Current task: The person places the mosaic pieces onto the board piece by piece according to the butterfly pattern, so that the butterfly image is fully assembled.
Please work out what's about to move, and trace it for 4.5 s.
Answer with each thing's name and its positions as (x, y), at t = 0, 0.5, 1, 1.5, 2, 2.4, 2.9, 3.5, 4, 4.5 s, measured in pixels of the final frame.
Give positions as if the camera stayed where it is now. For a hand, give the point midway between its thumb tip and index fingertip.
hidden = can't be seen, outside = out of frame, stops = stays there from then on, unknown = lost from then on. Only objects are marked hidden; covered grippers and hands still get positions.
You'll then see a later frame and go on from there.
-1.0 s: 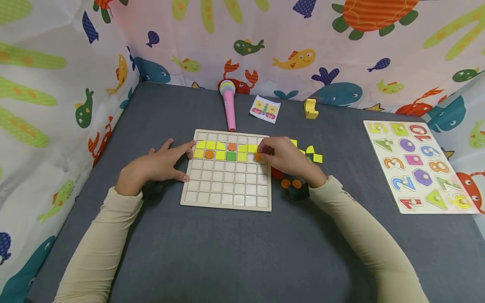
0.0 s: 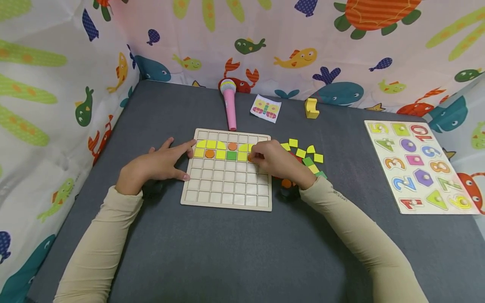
yellow square mosaic piece: (293, 143) (293, 143) (294, 142) (294, 141) (289, 137) (275, 146) (264, 157) stops
right hand: (252, 161) (262, 156) (286, 142) (295, 141) (292, 136) (278, 144) (266, 155) (265, 158) (273, 158) (281, 151)

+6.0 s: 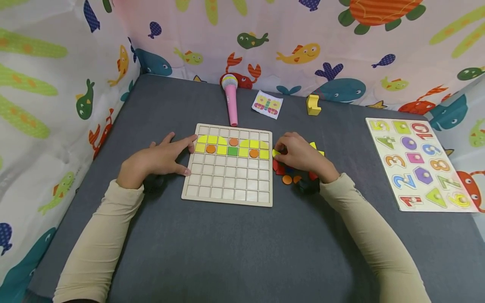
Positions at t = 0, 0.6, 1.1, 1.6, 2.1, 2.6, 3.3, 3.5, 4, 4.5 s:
yellow quarter-circle mosaic piece: (275, 153) (276, 142) (246, 144) (220, 150) (200, 155) stops
right hand: (276, 155) (276, 143) (250, 143) (222, 150) (204, 155) (203, 155) (209, 158) (216, 160) (242, 154) (271, 142)

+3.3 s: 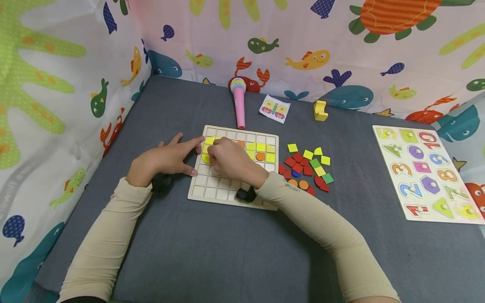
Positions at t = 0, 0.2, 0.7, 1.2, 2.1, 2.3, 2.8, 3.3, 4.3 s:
yellow square mosaic piece: (293, 147) (293, 147) (293, 147) (295, 146) (300, 143) (300, 138) (276, 135) (247, 145) (217, 159)
right hand: (216, 159) (223, 161) (249, 157) (278, 145) (298, 142) (301, 136) (280, 134) (249, 143) (220, 156)

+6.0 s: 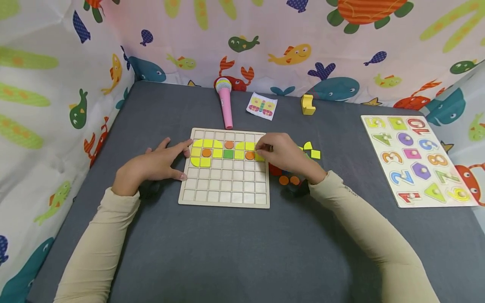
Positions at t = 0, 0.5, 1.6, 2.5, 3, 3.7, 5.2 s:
yellow square mosaic piece: (297, 151) (297, 151) (293, 146) (246, 149) (221, 159) (215, 163) (217, 163)
right hand: (258, 152) (292, 144) (294, 145) (249, 147) (224, 157) (218, 161) (279, 153)

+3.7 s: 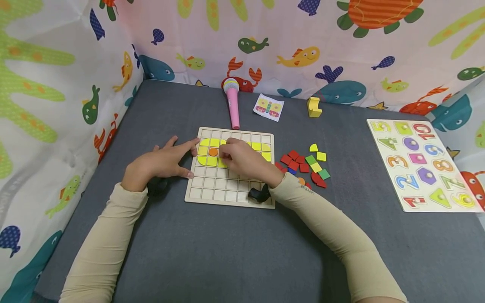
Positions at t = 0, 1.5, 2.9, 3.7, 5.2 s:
green square mosaic piece: (311, 160) hidden (311, 157) (277, 151) (234, 163)
right hand: (225, 160) (286, 154) (311, 154) (279, 150) (237, 162)

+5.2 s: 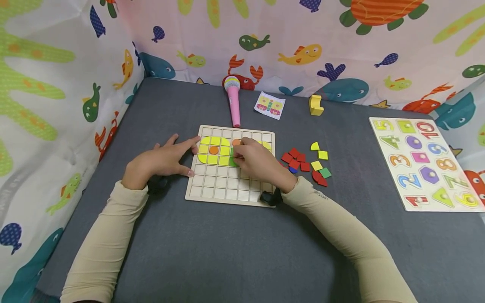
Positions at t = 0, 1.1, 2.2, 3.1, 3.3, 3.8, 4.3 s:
yellow square mosaic piece: (323, 155) (323, 155) (323, 154) (299, 148) (282, 149) (252, 156) (245, 162)
right hand: (237, 161) (281, 152) (323, 155) (301, 147) (286, 147) (256, 153) (247, 160)

